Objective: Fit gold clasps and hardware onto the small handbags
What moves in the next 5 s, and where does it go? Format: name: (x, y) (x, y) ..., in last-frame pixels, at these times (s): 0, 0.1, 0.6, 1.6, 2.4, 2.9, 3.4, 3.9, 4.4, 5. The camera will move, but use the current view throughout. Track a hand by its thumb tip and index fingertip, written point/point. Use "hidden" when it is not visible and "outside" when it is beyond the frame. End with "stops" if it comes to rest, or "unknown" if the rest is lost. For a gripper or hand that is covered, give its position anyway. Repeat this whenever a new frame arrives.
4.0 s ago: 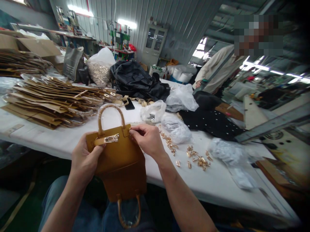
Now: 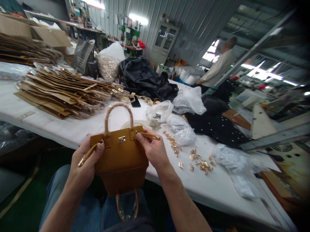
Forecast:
mustard leather handbag panel: (122, 161) (122, 161) (113, 164) (104, 171) (88, 181) (60, 182) outside (133, 191) (140, 152) (136, 154)
left hand: (103, 143)/(104, 136) (105, 144)/(105, 136) (79, 136)/(92, 129) (83, 142)/(82, 132) (55, 142)/(65, 132) unknown
right hand: (137, 133)/(135, 131) (136, 133)/(135, 130) (129, 132)/(128, 128) (118, 127)/(119, 127) (105, 134)/(117, 114) (7, 196)/(56, 137) (113, 143)/(115, 132) (167, 159)/(154, 149) (158, 128)/(154, 133) (153, 131)/(153, 132)

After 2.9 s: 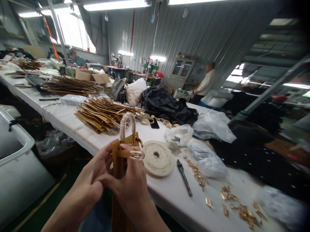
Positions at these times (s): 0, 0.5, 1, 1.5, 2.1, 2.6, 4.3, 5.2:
mustard leather handbag panel: (124, 169) (122, 188) (158, 196) (160, 171) (156, 174) (155, 180) (159, 181) (161, 175)
left hand: (92, 183)/(117, 144) (100, 144)/(92, 122) (140, 187)/(147, 170) (156, 144)/(149, 149) (154, 146)/(152, 147) (151, 151)/(150, 148) (155, 154)/(150, 152) (157, 152)/(152, 152)
right hand: (99, 172)/(120, 145) (157, 149)/(152, 146) (186, 177)/(174, 168) (177, 151)/(173, 155) (172, 154)/(172, 155) (170, 157)/(175, 155) (180, 164)/(183, 162) (180, 163)/(182, 161)

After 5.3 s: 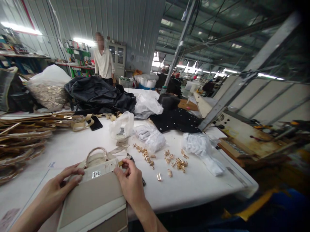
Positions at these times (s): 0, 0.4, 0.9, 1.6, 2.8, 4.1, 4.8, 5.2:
mustard leather handbag panel: (94, 202) (93, 201) (94, 202) (95, 198) (91, 208) (72, 231) outside outside
small silver backing plate: hidden hidden hidden hidden (123, 131) (58, 188) stops
left hand: (81, 175)/(83, 173) (81, 173)/(83, 172) (80, 173)/(82, 173) (82, 172)/(83, 171) (77, 177)/(79, 175) (60, 185)/(66, 176) (54, 190)/(63, 180) (56, 189)/(65, 176)
right hand: (117, 168)/(121, 161) (126, 156)/(123, 151) (132, 140)/(131, 142) unknown

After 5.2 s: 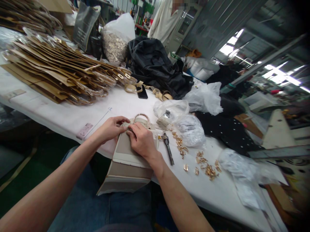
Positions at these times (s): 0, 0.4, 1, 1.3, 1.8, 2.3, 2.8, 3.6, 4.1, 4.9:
mustard leather handbag panel: (129, 159) (131, 159) (130, 159) (129, 159) (129, 159) (131, 159) (131, 160) (140, 160) (146, 154) (147, 155)
small silver backing plate: (128, 129) (133, 129) (129, 128) (129, 128) (129, 128) (131, 128) (130, 128) (134, 130) (140, 131) (140, 131)
left hand: (128, 129)/(131, 123) (130, 129)/(131, 124) (130, 129)/(130, 125) (129, 129)/(130, 125) (129, 129)/(132, 124) (130, 129)/(133, 124) (131, 129)/(133, 126) (138, 128)/(135, 124) (145, 129)/(139, 125) (146, 128)/(139, 124)
right hand: (129, 131)/(127, 130) (134, 127)/(129, 126) (128, 127)/(128, 127) (128, 128)/(127, 129) (128, 132)/(127, 123) (129, 132)/(127, 123) (130, 132)/(126, 134) (178, 113)/(173, 112) (172, 114)/(172, 111) (178, 118)/(175, 116)

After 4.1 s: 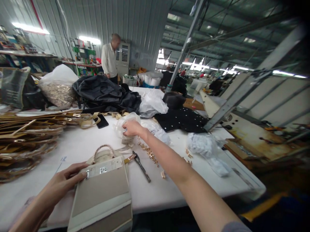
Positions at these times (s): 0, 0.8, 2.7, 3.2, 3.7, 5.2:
mustard leather handbag panel: (103, 197) (104, 197) (101, 204) stops
right hand: (125, 134)/(124, 131) (133, 134)/(131, 133) unknown

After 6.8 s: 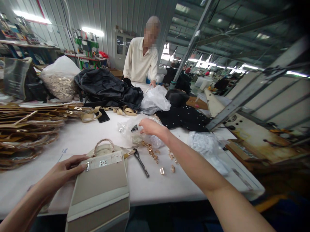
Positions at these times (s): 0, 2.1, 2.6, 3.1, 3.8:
clear plastic bag of metal plates: (133, 128) (138, 128) (137, 132) (140, 130) (140, 132)
right hand: (141, 133)/(140, 128) (140, 126)/(139, 124) (140, 135)/(139, 132) (133, 133)/(132, 131) (143, 139)/(142, 141)

